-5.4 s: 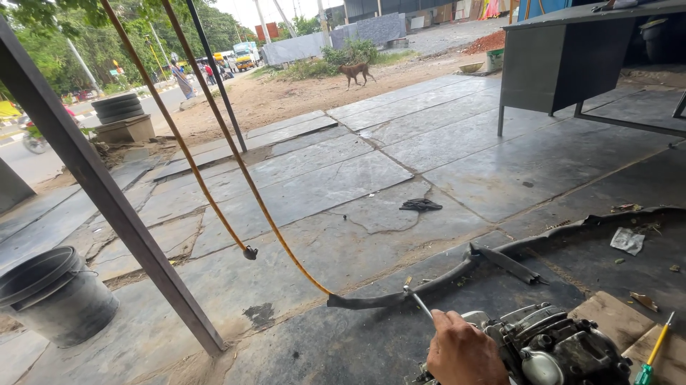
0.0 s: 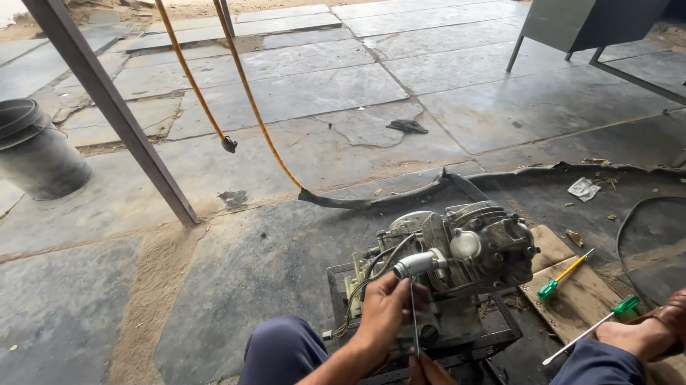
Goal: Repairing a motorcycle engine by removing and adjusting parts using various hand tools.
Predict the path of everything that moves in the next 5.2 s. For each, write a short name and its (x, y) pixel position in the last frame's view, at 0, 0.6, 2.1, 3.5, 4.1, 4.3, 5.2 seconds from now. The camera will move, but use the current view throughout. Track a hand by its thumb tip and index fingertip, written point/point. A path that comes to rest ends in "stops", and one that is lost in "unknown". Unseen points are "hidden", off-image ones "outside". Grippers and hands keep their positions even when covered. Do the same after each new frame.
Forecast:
left hand: (407, 284)/(417, 277) (413, 278)/(423, 266) (415, 273)/(423, 267) (415, 270)/(421, 272) (419, 275)/(424, 269) stops

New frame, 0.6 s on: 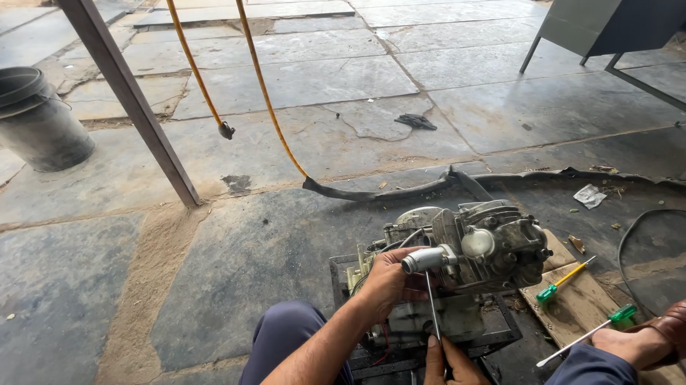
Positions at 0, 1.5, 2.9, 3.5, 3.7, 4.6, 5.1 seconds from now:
right hand: (429, 337)/(432, 332) (424, 339)/(430, 328) (439, 350)/(449, 342) (423, 332)/(429, 327) (424, 337)/(430, 331) (436, 342)/(445, 337) (441, 349)/(449, 343)

